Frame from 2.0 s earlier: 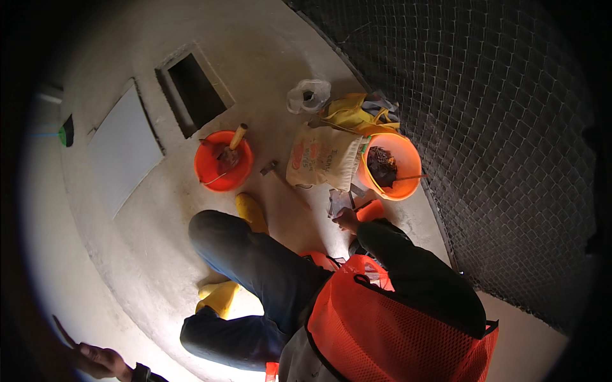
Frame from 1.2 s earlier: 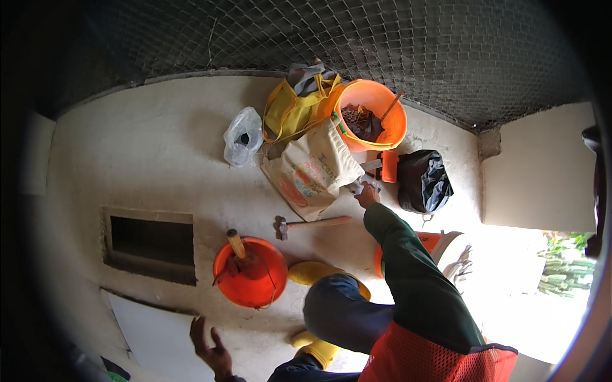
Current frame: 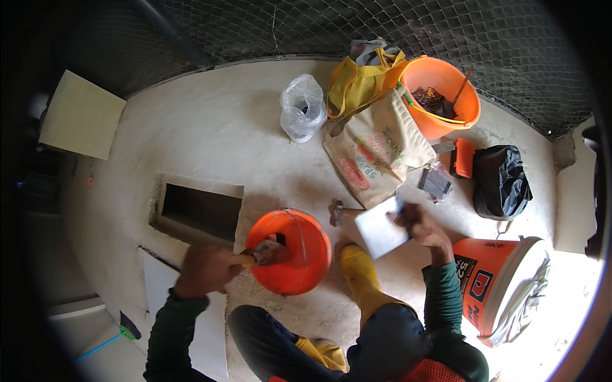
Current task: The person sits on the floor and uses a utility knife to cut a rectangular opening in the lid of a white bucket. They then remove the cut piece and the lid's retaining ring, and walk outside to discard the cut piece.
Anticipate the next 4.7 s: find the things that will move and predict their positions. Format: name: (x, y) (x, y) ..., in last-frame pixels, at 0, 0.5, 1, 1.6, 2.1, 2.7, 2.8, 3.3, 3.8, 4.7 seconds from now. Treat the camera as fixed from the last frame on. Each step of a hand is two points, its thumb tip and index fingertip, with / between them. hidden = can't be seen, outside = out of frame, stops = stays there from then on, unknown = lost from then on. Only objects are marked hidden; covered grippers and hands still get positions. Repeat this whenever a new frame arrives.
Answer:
wide metal scraper with black grip: (384, 226) (327, 141) (278, 134) (287, 138) (302, 130) (285, 126) (279, 137) (289, 153) (300, 114) (280, 139)
plaster-stained trowel with varnished handle: (254, 257) (244, 173) (251, 162) (255, 160) (257, 160) (265, 170) (263, 169) (249, 163) (232, 179) (238, 178)
left hand: (238, 268)/(226, 261) (228, 208)/(226, 201) (241, 195)/(239, 185) (246, 197)/(244, 186) (248, 195)/(245, 185) (253, 204)/(246, 190) (250, 205)/(244, 190) (242, 200)/(242, 190) (210, 208)/(233, 198) (218, 208)/(240, 196)
right hand: (394, 218)/(395, 212) (336, 138)/(340, 125) (295, 120)/(298, 108) (297, 123)/(294, 110) (303, 132)/(304, 119) (290, 129)/(288, 115) (290, 133)/(285, 119) (299, 140)/(301, 130) (306, 110)/(304, 99) (280, 141)/(276, 129)

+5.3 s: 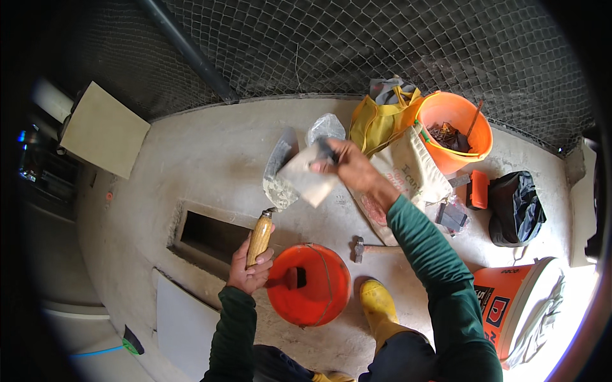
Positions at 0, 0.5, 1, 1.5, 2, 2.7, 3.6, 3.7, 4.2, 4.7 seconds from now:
wide metal scraper with black grip: (310, 173) (301, 159) (309, 156) (313, 193) (297, 201) (294, 206) (386, 237) (397, 250) (429, 260) (432, 266)
plaster-stained trowel with varnished handle: (273, 208) (276, 212) (267, 219) (251, 232) (237, 262) (255, 234) (443, 130) stops
small red-orange bucket: (309, 285) (309, 285) (309, 285) (309, 285) (309, 285) (309, 285) (309, 285) (309, 285) (304, 283) (309, 249)
left hand: (249, 233)/(272, 226) (252, 235)/(274, 229) (244, 239)/(257, 247) (235, 259)/(243, 251) (233, 283)/(230, 274) (242, 263)/(246, 253) (389, 159)/(391, 133) (341, 215)/(342, 183) (309, 323)/(306, 311) (270, 242)/(266, 233)
right hand: (307, 176)/(301, 161) (294, 167)/(287, 150) (316, 166)/(310, 157) (324, 211)/(303, 200) (308, 207)/(299, 200) (318, 220)/(303, 209) (403, 240)/(399, 235) (416, 244)/(413, 244) (439, 258)/(442, 260) (419, 297)/(433, 278)

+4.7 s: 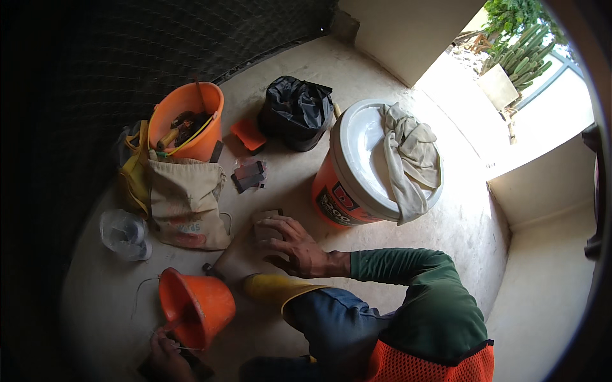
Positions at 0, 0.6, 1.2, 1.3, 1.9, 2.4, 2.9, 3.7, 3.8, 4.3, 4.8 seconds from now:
small red-orange bucket: (196, 307) (175, 316) (183, 326) stops
off-white cloth rag: (411, 158) (414, 130) (382, 124) (382, 126) (387, 108) (361, 166) (352, 149) (394, 76) (381, 55) (185, 179) (185, 179)
large orange paint bucket with white lid: (375, 167) (375, 167) (375, 167) (375, 167) (367, 162) (376, 164) (377, 163) (375, 156) (373, 158) (365, 166) (357, 151)
left hand: (162, 335)/(159, 331) (175, 315)/(149, 316) (301, 265)/(291, 250) (328, 259)/(320, 242) (394, 221)/(389, 207) (404, 218)/(382, 212) (412, 210)/(390, 209) (417, 211)/(406, 199) (415, 209)/(406, 196) (420, 210)/(407, 194) (382, 181)/(373, 193)
right hand: (270, 261)/(255, 243) (435, 125)/(430, 119) (394, 126)/(385, 125) (394, 127)/(383, 125) (405, 114)/(406, 114) (372, 151)/(371, 136) (369, 156)/(366, 141) (408, 64)/(400, 60) (402, 38)/(390, 35) (233, 74)/(220, 49) (382, 91)/(365, 96)

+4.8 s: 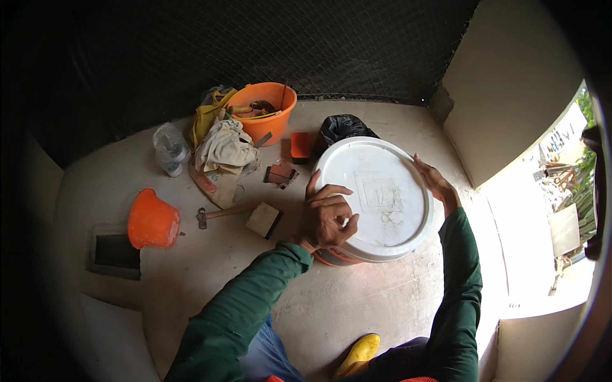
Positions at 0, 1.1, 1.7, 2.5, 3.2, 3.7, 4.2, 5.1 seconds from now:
large orange paint bucket with white lid: (371, 202) (359, 198) (353, 199) (349, 199) (358, 198) (358, 196) (357, 196) (358, 203)
trowel with pale wooden handle: (430, 197) (430, 197) (430, 197) (411, 195) (409, 190) (407, 186) stops
left hand: (353, 220)/(339, 225) (299, 184)/(290, 154) (289, 181)/(277, 168) (306, 198)/(283, 179) (305, 189)/(287, 169) (321, 140)/(317, 129) (289, 157)/(280, 141) (287, 143)/(286, 129)
right hand: (416, 155)/(405, 157) (403, 213)/(396, 207) (418, 180)/(400, 188) (415, 191)/(415, 195) (411, 158)/(393, 168) (410, 220)/(398, 230) (409, 184)/(396, 195) (399, 233)/(390, 233)

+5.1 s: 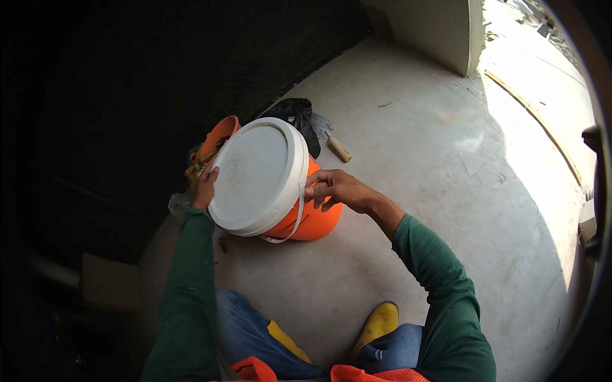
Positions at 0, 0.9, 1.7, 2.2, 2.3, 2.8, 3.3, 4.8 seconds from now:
large orange paint bucket with white lid: (268, 181) (251, 185) (247, 186) (239, 186) (238, 186) (244, 183) (236, 188) (253, 180)
narrow metal scraper with black grip: hidden (250, 186) (250, 186) (250, 186) (250, 186) (251, 182) (189, 185) (249, 211)
left hand: (218, 167)/(218, 157) (230, 208)/(233, 207) (255, 202)/(255, 198) (258, 189)/(259, 184) (266, 184)/(267, 178) (260, 175)/(258, 172) (225, 182)/(226, 169) (270, 229)/(280, 202)
right hand: (306, 189)/(308, 192) (284, 152)/(301, 144) (249, 176)/(273, 146) (240, 180)/(264, 151) (239, 180)/(262, 152) (253, 179)/(272, 151) (221, 183)/(241, 147) (292, 203)/(294, 201)

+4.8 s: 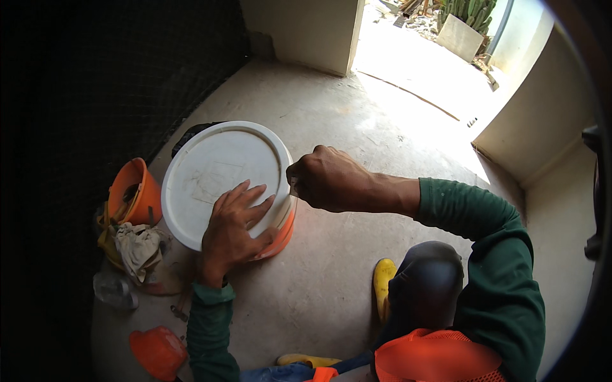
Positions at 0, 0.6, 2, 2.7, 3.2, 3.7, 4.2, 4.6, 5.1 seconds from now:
large orange paint bucket with white lid: (229, 189) (230, 189) (228, 188) (239, 186) (239, 187) (236, 185) (236, 186) (237, 186) (244, 182)
narrow metal scraper with black grip: (294, 186) (298, 186) (289, 185) (312, 183) (308, 179) (304, 178) (325, 186) (337, 190) (343, 185)
left hand: (272, 233)/(269, 200) (269, 235)/(271, 199) (270, 233)/(274, 204) (264, 238)/(266, 204) (265, 239)/(266, 206) (264, 240)/(266, 206) (270, 238)/(267, 209) (264, 243)/(266, 210) (274, 227)/(260, 198)
right hand: (301, 183)/(299, 183) (311, 184)/(306, 184) (304, 188)/(298, 186) (310, 188)/(310, 189) (306, 190)/(300, 189) (307, 187)/(299, 185) (299, 188)/(294, 187) (337, 200)/(339, 202) (334, 205)/(330, 205)

